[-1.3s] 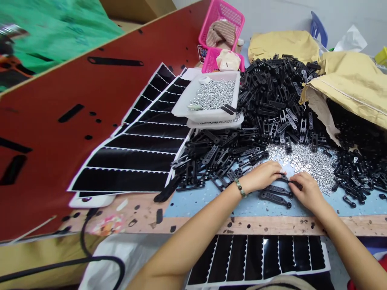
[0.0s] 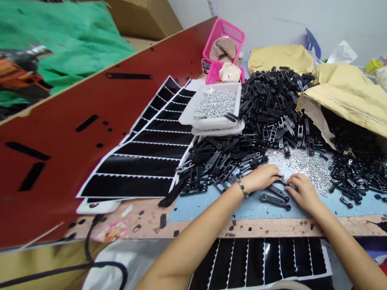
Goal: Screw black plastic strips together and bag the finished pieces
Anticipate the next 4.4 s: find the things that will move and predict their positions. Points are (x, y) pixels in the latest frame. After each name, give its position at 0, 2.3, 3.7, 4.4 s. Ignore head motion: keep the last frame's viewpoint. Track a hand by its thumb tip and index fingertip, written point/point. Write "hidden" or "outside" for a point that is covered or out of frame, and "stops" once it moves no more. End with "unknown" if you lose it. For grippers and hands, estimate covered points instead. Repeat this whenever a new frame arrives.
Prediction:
black plastic strip: (280, 180) (308, 169) (274, 194) (274, 194)
black plastic strip: hidden hidden (278, 167) (281, 180)
left hand: (279, 178)/(283, 180) (306, 174)/(300, 178) (280, 168)/(283, 168) (282, 180)/(285, 181)
right hand: (287, 185)/(287, 183) (308, 175)/(308, 167) (290, 179)/(289, 180) (291, 185)/(287, 182)

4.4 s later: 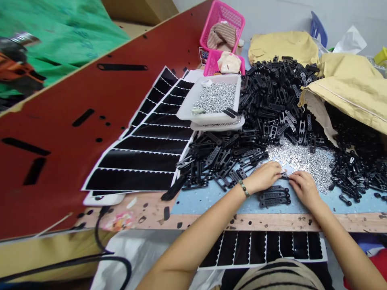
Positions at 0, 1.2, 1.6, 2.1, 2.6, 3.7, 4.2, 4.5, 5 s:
black plastic strip: hidden hidden hidden (292, 153) (289, 157) (281, 173) (279, 173) (278, 173) (276, 173)
small black plastic link: hidden hidden (315, 147) (337, 139) (308, 156) (287, 173) hidden hidden hidden
left hand: (282, 176)/(285, 176) (280, 174)/(282, 178) (283, 170)/(287, 161) (298, 157)/(296, 153) (294, 161)/(294, 158) (283, 172)/(286, 172) (301, 160)/(303, 157) (311, 153)/(311, 155) (293, 147)/(297, 148)
right hand: (291, 181)/(287, 178) (289, 180)/(287, 177) (309, 147)/(312, 141) (339, 143)/(337, 139) (311, 157)/(311, 152) (290, 176)/(286, 174) (318, 156)/(318, 155) (321, 157)/(317, 158) (292, 176)/(287, 175)

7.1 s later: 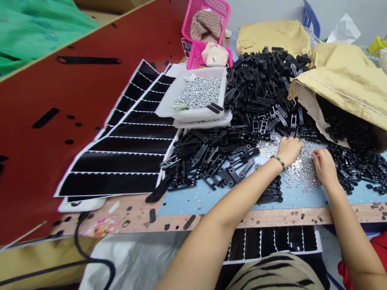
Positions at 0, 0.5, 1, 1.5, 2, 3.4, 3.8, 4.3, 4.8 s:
green electric screwdriver: hidden hidden hidden hidden hidden (369, 215) (328, 178) (302, 174) (296, 179)
left hand: (300, 147)/(302, 150) (290, 146)/(292, 146) (267, 186)/(268, 186) (272, 192)/(275, 191) (272, 193)/(273, 189) (274, 206)/(269, 174) (273, 200)/(269, 171) (274, 200)/(270, 172) unknown
right hand: (312, 155)/(310, 155) (274, 187)/(271, 189) (274, 188)/(274, 186) (276, 193)/(274, 191) (280, 193)/(282, 192) outside (302, 169)/(309, 162) (284, 169)/(286, 166) (280, 177)/(281, 173)

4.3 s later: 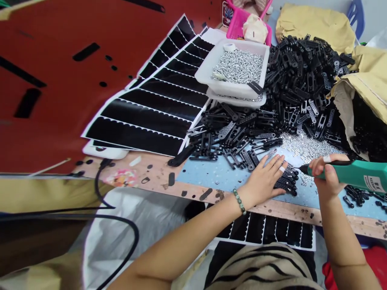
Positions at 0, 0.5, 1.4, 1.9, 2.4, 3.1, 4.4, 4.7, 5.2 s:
green electric screwdriver: (356, 174) (356, 177) (354, 179) (352, 181) (360, 184) (350, 193) (357, 196) (355, 184) outside
right hand: (323, 164)/(325, 162) (318, 172)/(320, 168) unknown

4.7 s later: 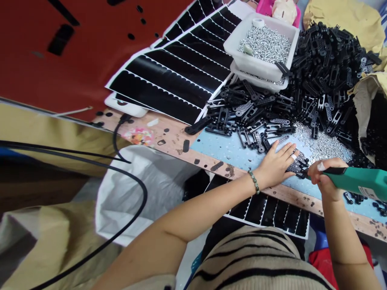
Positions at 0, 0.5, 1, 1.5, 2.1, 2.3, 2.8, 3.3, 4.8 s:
green electric screwdriver: (358, 181) outside (376, 178) (376, 178) (376, 178) (376, 178) (376, 178) hidden hidden
row of black adhesive pads: hidden hidden (313, 234) (313, 234) (313, 234) (315, 229) (307, 205) (277, 184) (273, 174)
left hand: (296, 174)/(299, 153) (296, 170)/(299, 152) (309, 235)/(321, 226) (298, 224)/(306, 206) (300, 223)/(308, 207) (318, 238)/(313, 240) (317, 216)/(319, 201) (271, 183)/(284, 175) (276, 174)/(286, 171)
right hand: (317, 176)/(319, 171) outside (317, 217)/(318, 210) (306, 202)/(306, 198) (324, 207)/(323, 208) (338, 223)/(329, 225) (320, 232)/(330, 215) (302, 173)/(302, 181) (287, 171)/(282, 158)

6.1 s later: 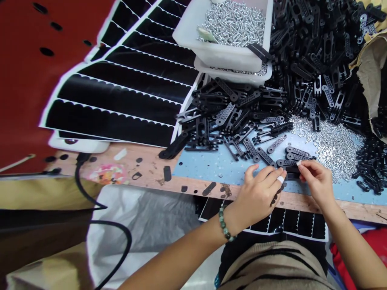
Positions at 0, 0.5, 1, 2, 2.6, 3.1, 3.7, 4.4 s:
row of black adhesive pads: (275, 197) (280, 192) (272, 189) (274, 187) (280, 183) (283, 183) (281, 175) (282, 175)
left hand: (279, 189)/(288, 177) (281, 185)/(291, 173) (277, 180)/(287, 174) (278, 178)/(290, 167) (283, 176)/(293, 163) (286, 176)/(294, 162) (282, 170)/(294, 155) (285, 168)/(294, 154)
right hand: (299, 166)/(297, 167) (298, 166)/(298, 166) (292, 181)/(285, 179) (294, 166)/(296, 158) (305, 156)/(302, 157) (303, 157)/(300, 158) (299, 170)/(291, 169) (303, 150)/(300, 151)

